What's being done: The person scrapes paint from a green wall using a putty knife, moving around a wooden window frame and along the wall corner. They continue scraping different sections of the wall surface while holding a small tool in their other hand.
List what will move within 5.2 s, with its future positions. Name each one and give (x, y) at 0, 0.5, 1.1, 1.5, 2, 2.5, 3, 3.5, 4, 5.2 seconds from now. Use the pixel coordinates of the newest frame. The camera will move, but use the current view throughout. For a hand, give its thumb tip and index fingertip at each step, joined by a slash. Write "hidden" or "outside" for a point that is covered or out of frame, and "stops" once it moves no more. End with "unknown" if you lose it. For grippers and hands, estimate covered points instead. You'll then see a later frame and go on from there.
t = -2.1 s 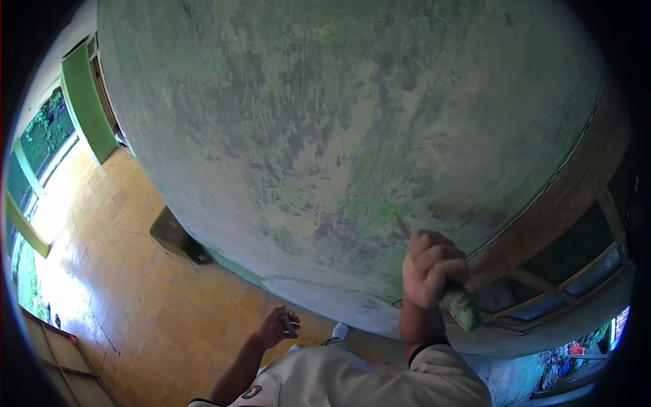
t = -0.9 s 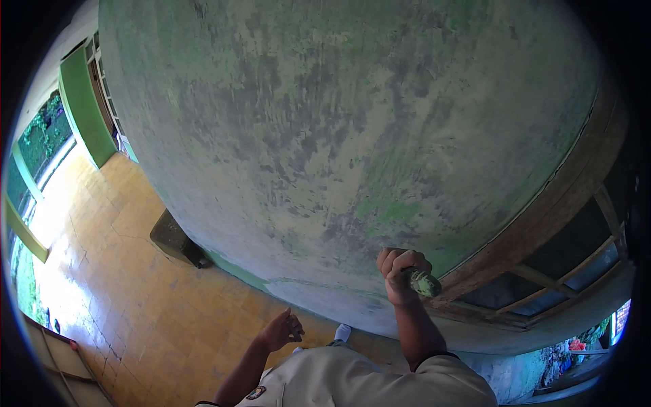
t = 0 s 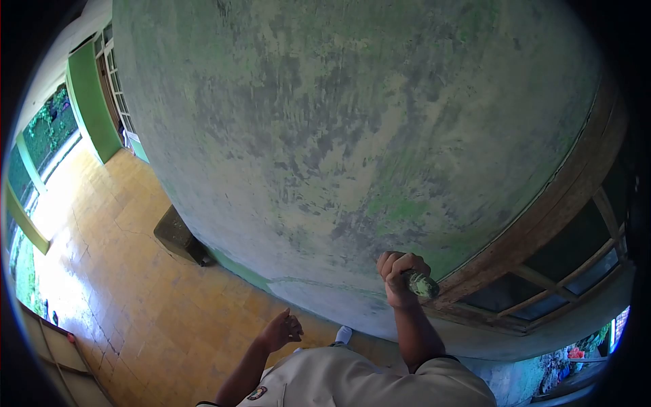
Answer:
putty knife with green handle: (406, 273) (416, 268) (413, 224) (403, 203) (407, 211) (413, 220) (404, 209) (400, 196) (397, 200) (404, 201)
small slim scraper tool: (292, 328) (291, 329) (279, 327) stops
left hand: (286, 309)/(291, 324) (287, 311)/(290, 324) (273, 311)/(278, 324) (276, 305)/(279, 320) stops
right hand: (385, 275)/(396, 275) (407, 273)/(410, 266) (417, 225)/(413, 218) (404, 205)/(400, 203) (412, 214)/(408, 214) (417, 201)/(414, 212) (410, 198)/(408, 210) (410, 204)/(405, 208) (406, 205)/(402, 206) (413, 204)/(410, 206)

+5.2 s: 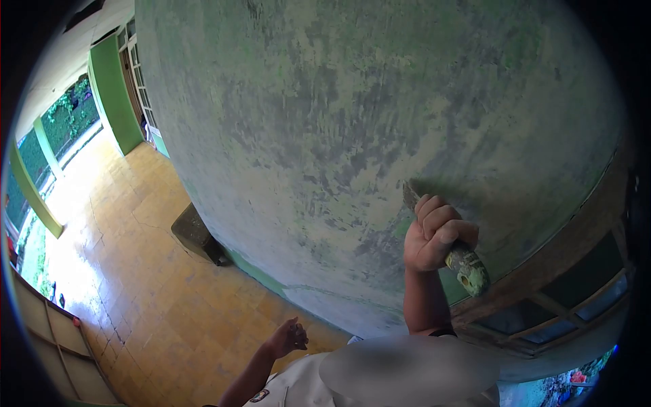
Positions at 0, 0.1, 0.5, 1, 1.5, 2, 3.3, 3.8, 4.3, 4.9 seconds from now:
putty knife with green handle: (441, 236) (451, 256) (443, 228) (449, 256) (437, 244) (433, 224) (466, 217) (376, 225) (272, 304) (219, 352)
small slim scraper tool: (298, 335) (298, 334) (298, 335) (296, 335) (294, 333) (290, 330) (310, 298) (275, 291) (240, 318) (204, 350)
left hand: (294, 318)/(295, 333) (295, 317)/(295, 332) (294, 318)/(296, 332) (291, 317)/(294, 332) (289, 315)/(291, 330) (285, 313)/(287, 328) (312, 280)/(308, 294) (280, 270)/(274, 289) (251, 303)/(251, 322) (205, 333)/(214, 347)
right hand: (451, 242)/(446, 240) (461, 261)/(453, 253) (459, 235)/(449, 233) (461, 259)/(451, 254) (449, 239)/(443, 238) (453, 233)/(442, 229) (509, 281)/(483, 241) (373, 239)/(375, 220) (263, 308)/(271, 302) (225, 368)/(229, 358)

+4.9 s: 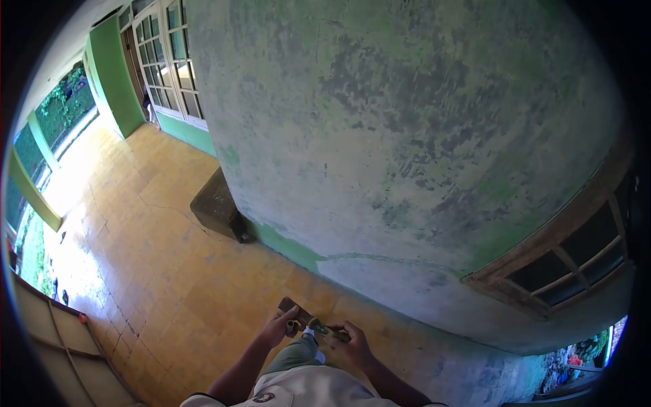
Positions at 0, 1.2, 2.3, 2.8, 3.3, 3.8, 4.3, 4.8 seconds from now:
putty knife with green handle: (313, 324) (190, 247) (216, 170) (221, 165) (220, 169) (217, 176) (215, 177) (221, 168)
small slim scraper tool: (291, 327) (166, 271) (173, 155) (169, 148) stops
left hand: (292, 306)/(303, 321) (169, 258)/(171, 272) (180, 148)/(178, 156) (177, 142)/(173, 148) stops
right hand: (327, 339)/(328, 328) (187, 243)/(187, 250) (218, 163)/(214, 173) (221, 158)/(220, 168) (220, 162)/(218, 172) (218, 169)/(215, 179) (216, 169)/(216, 178) (221, 163)/(219, 173)

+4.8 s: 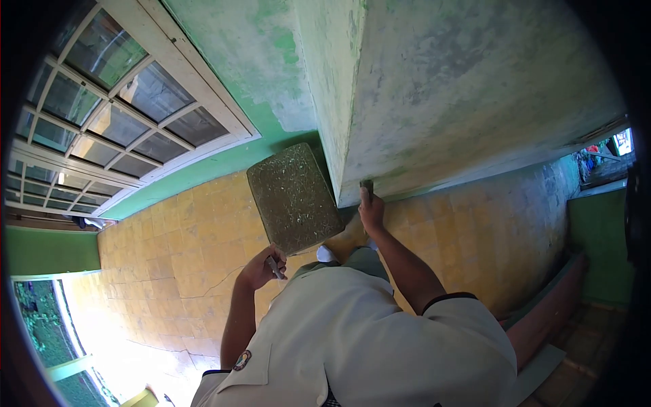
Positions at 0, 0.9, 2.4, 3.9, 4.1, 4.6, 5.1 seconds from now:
putty knife with green handle: (368, 199) (372, 199) (442, 269) (380, 199) (402, 227) (405, 238) (470, 241)
small slim scraper tool: (275, 268) (276, 263) (456, 277) (481, 194) (476, 212) (491, 250) (515, 259)
left hand: (271, 244)/(282, 260) (272, 238)/(285, 262) (451, 263)/(451, 273) (379, 189)/(388, 207) (406, 213)/(405, 230) (412, 228)/(408, 240) (473, 253)/(468, 251)
right hand: (362, 194)/(364, 207) (366, 190)/(366, 208) (453, 284)/(454, 276) (488, 189)/(488, 191) (481, 202)/(479, 204) (492, 242)/(493, 242) (517, 257)/(516, 258)

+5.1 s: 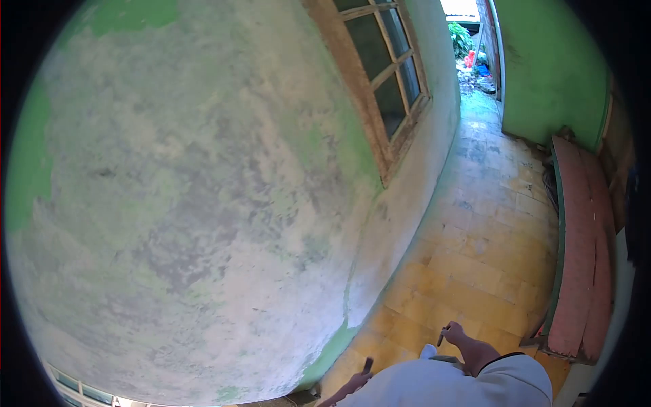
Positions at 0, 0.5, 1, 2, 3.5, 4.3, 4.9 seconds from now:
putty knife with green handle: (364, 372) (404, 313) (439, 228) (434, 222) (350, 183) (332, 157) hidden
small slim scraper tool: (442, 335) (452, 299) (439, 217) (423, 226) (396, 299) (396, 297) hidden
left hand: (374, 379)/(374, 378) (400, 302)/(409, 318) (438, 221)/(439, 223) (423, 230)/(424, 226) (383, 298)/(395, 290) (382, 296)/(395, 289) (379, 245)/(379, 247)
right hand: (442, 332)/(447, 329) (454, 294)/(458, 294) (440, 211)/(440, 214) (445, 216)/(438, 215) (338, 178)/(346, 186) (319, 150)/(329, 160) (412, 235)/(406, 235)

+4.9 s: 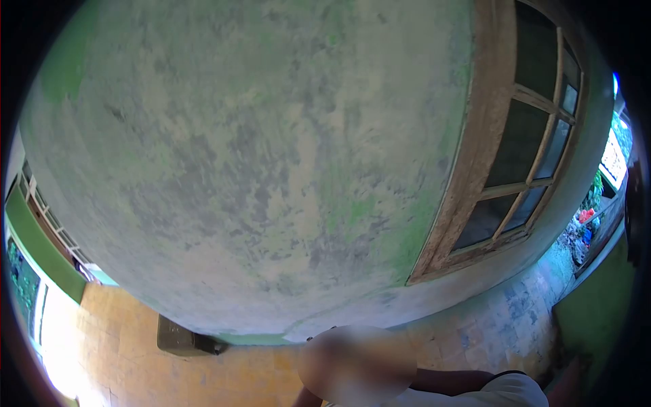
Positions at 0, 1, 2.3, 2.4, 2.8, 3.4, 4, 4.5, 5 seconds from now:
putty knife with green handle: hidden (474, 94) (412, 26) (428, 29) (464, 38) hidden hidden hidden hidden
small slim scraper tool: hidden (299, 356) (279, 358) (279, 358) (278, 364) (274, 371) stops
left hand: (330, 342)/(329, 343) (317, 355)/(318, 355) (291, 349)/(294, 351) (291, 351)/(294, 353) (288, 355)/(296, 359) (282, 360)/(290, 365) (283, 361)/(291, 367) (287, 362)/(295, 367) (282, 363)/(290, 367)
right hand: (352, 370)/(353, 361) (503, 52)/(487, 89) outside/(420, 16) outside/(435, 17) (496, 3)/(472, 29) (498, 20)/(469, 46) (506, 32)/(472, 51) (447, 2)/(422, 33) (516, 32)/(475, 48)

